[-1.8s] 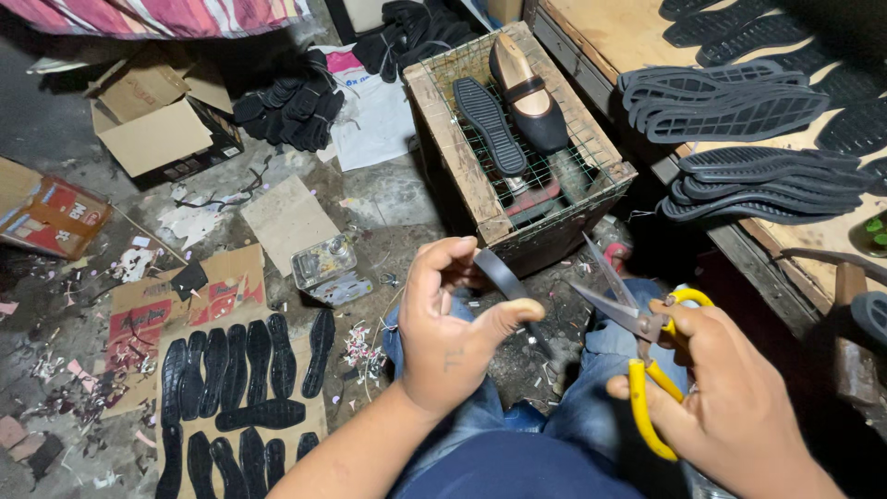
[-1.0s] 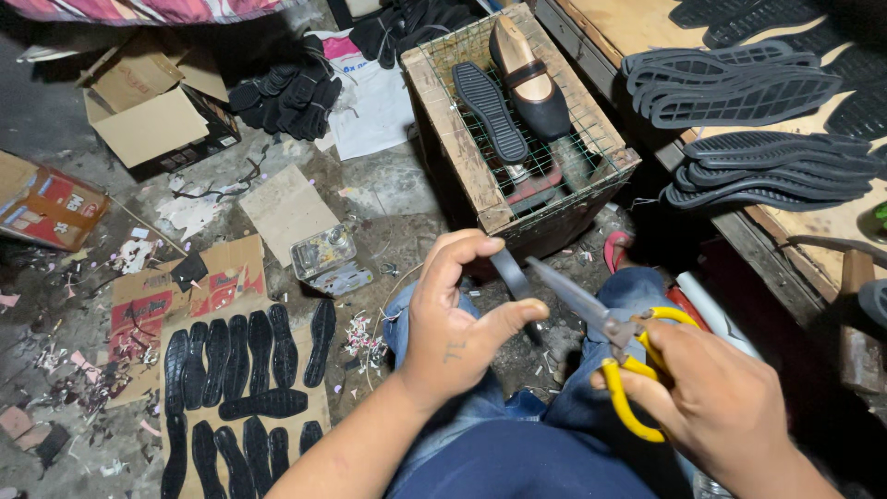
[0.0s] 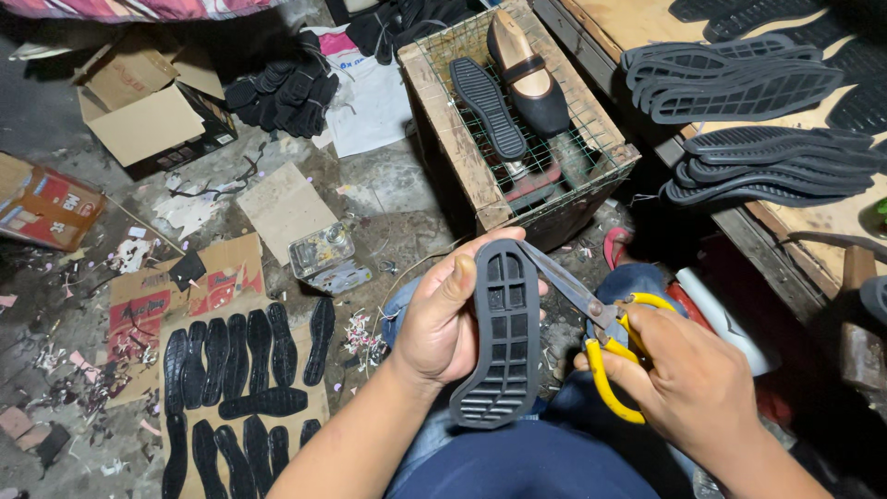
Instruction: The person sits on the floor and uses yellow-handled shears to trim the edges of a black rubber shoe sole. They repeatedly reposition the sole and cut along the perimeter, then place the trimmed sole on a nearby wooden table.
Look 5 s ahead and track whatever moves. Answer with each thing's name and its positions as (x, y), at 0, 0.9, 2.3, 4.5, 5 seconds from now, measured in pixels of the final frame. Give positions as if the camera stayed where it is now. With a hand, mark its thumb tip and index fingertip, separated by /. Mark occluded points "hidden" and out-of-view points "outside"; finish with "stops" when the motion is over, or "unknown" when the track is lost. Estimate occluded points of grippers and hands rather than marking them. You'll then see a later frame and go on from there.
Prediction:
yellow-handled shears: (604, 317) (722, 314) outside (625, 325) (628, 325)
black rubber shoe sole: (504, 335) (576, 315) (841, 125) outside outside
left hand: (458, 255)/(518, 234) (448, 279)/(462, 272) (564, 472)/(571, 443) unknown
right hand: (595, 360)/(620, 325) (684, 351)/(675, 321) outside (611, 329)/(632, 311) (618, 329)/(640, 311)

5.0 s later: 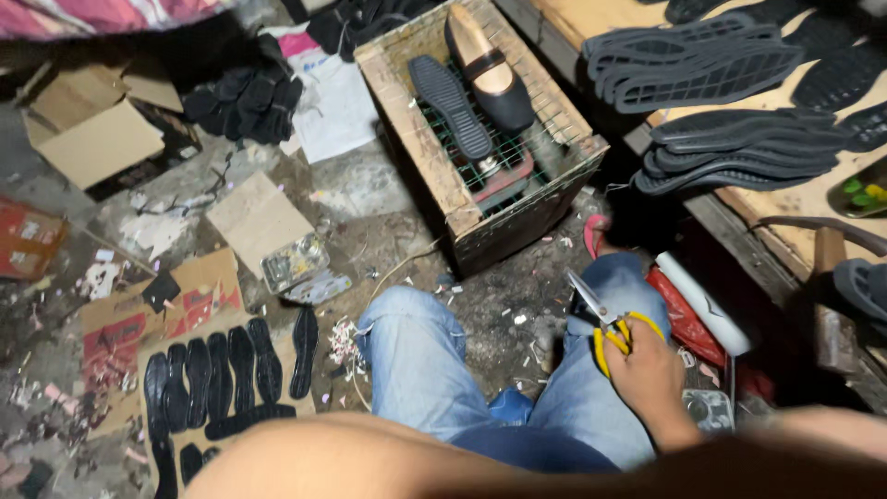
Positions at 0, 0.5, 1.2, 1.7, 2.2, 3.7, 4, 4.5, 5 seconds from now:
black rubber shoe sole: (741, 129) (741, 129) (771, 110) (784, 71) (525, 267) (388, 379) (389, 378) (393, 377) (407, 369)

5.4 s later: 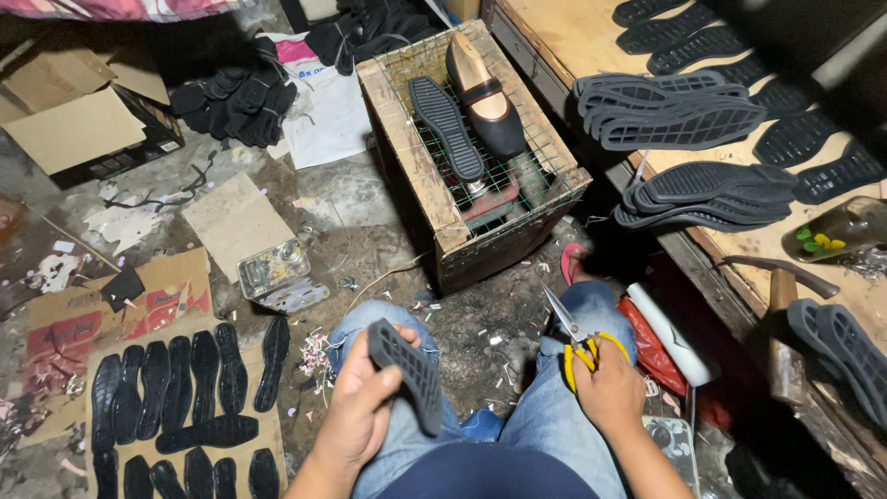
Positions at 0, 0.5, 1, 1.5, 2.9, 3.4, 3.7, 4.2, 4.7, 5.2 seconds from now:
yellow-handled shears: (577, 335) (580, 336) (565, 331) (551, 346) (562, 359) (564, 359) (588, 341) (575, 340) (578, 337) (600, 330)
black rubber shoe sole: (406, 374) (437, 349) (460, 354) (475, 339) (496, 348) (496, 353) (480, 368) (495, 371) (483, 370) (440, 372)
left hand: (390, 366)/(395, 323) (392, 345)/(412, 288) (391, 315)/(435, 273) (408, 312)/(447, 261) (439, 334)/(479, 283) (432, 323)/(483, 281) (425, 301)/(484, 270) (447, 309)/(501, 281) (444, 296)/(507, 278) (434, 272)/(500, 293)
right hand: (574, 351)/(594, 335) (575, 348)/(596, 332) (563, 353)/(566, 332) (543, 398)/(561, 338) (551, 397)/(569, 354) (565, 399)/(577, 363) (577, 385)/(597, 336) (559, 383)/(583, 339) (565, 383)/(593, 344) (597, 376)/(612, 326)

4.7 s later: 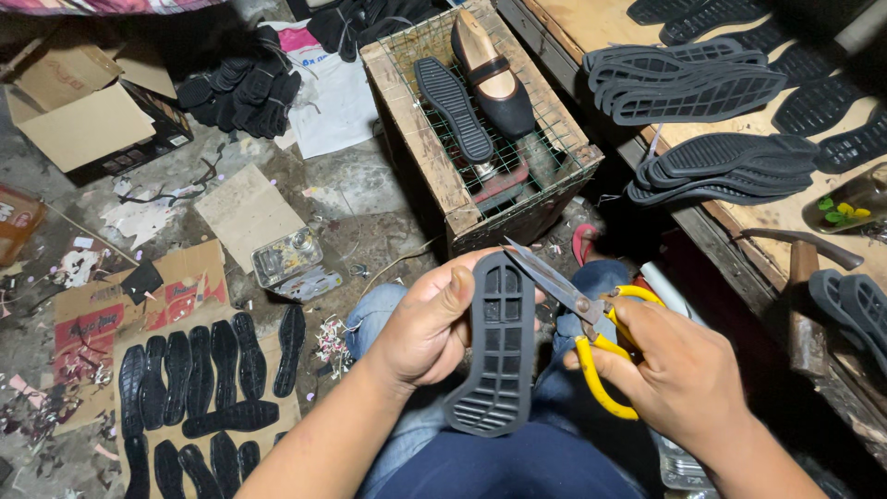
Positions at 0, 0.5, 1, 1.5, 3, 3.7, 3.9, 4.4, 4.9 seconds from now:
yellow-handled shears: (593, 313) (615, 306) (595, 316) (603, 322) (621, 280) (567, 326) (565, 321) (567, 323) (574, 322)
black rubber shoe sole: (499, 347) (457, 350) (467, 356) (460, 361) (460, 335) (404, 355) (415, 376) (414, 368) (413, 357)
left hand: (459, 274)/(521, 256) (448, 251)/(514, 271) (463, 263)/(522, 282) (464, 270)/(519, 289) (535, 378)/(506, 280) (509, 351)/(451, 286) (519, 360)/(455, 300) (514, 362)/(451, 299) (505, 360)/(457, 294)
right hand: (581, 359)/(609, 319) (613, 351)/(628, 301) (589, 363)/(617, 311) (601, 367)/(624, 320) (583, 327)/(579, 295) (569, 367)/(578, 314) (568, 365)/(576, 310) (571, 366)/(574, 314) (575, 365)/(582, 314)

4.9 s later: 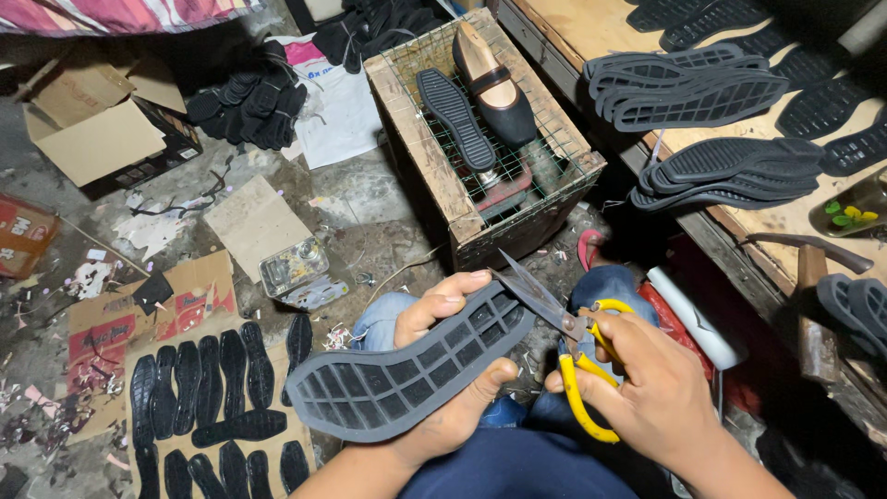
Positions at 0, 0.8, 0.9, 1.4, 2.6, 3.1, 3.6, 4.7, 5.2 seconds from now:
yellow-handled shears: (578, 330) (582, 335) (582, 335) (584, 337) (595, 356) (591, 356) (580, 342) (573, 332) (565, 338)
black rubber shoe sole: (416, 367) (412, 340) (411, 334) (414, 307) (436, 302) (444, 308) (412, 288) (432, 288) (447, 303)
left hand: (508, 369)/(459, 304) (492, 365)/(461, 285) (490, 365)/(461, 284) (483, 358)/(470, 261) (484, 373)/(494, 268) (498, 389)/(509, 276) (432, 283)/(440, 250) (436, 289)/(453, 269) (441, 299)/(461, 288)
right hand: (580, 373)/(586, 322) (579, 382)/(595, 326) (573, 387)/(596, 332) (582, 389)/(604, 327) (600, 405)/(614, 346) (597, 404)/(610, 351) (581, 392)/(595, 333) (575, 375)/(585, 321) (568, 380)/(585, 331)

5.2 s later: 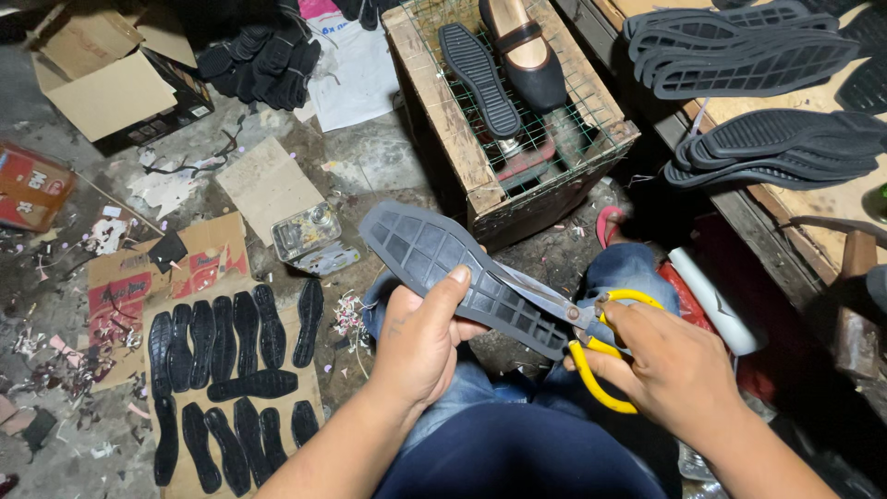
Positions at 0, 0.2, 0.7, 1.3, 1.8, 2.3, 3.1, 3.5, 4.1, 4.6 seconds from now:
black rubber shoe sole: (464, 277) (467, 279) (467, 279) (471, 280) (473, 286) (477, 291) (478, 292) (479, 291) (485, 294) (495, 296)
left hand: (458, 273)/(479, 263) (461, 275)/(483, 263) (472, 281)/(491, 265) (460, 276)/(476, 256) (460, 276)/(476, 258) (476, 289)/(491, 272) (474, 290)/(488, 278) (479, 291)/(494, 279) (483, 293)/(501, 279) (479, 288)/(508, 276)

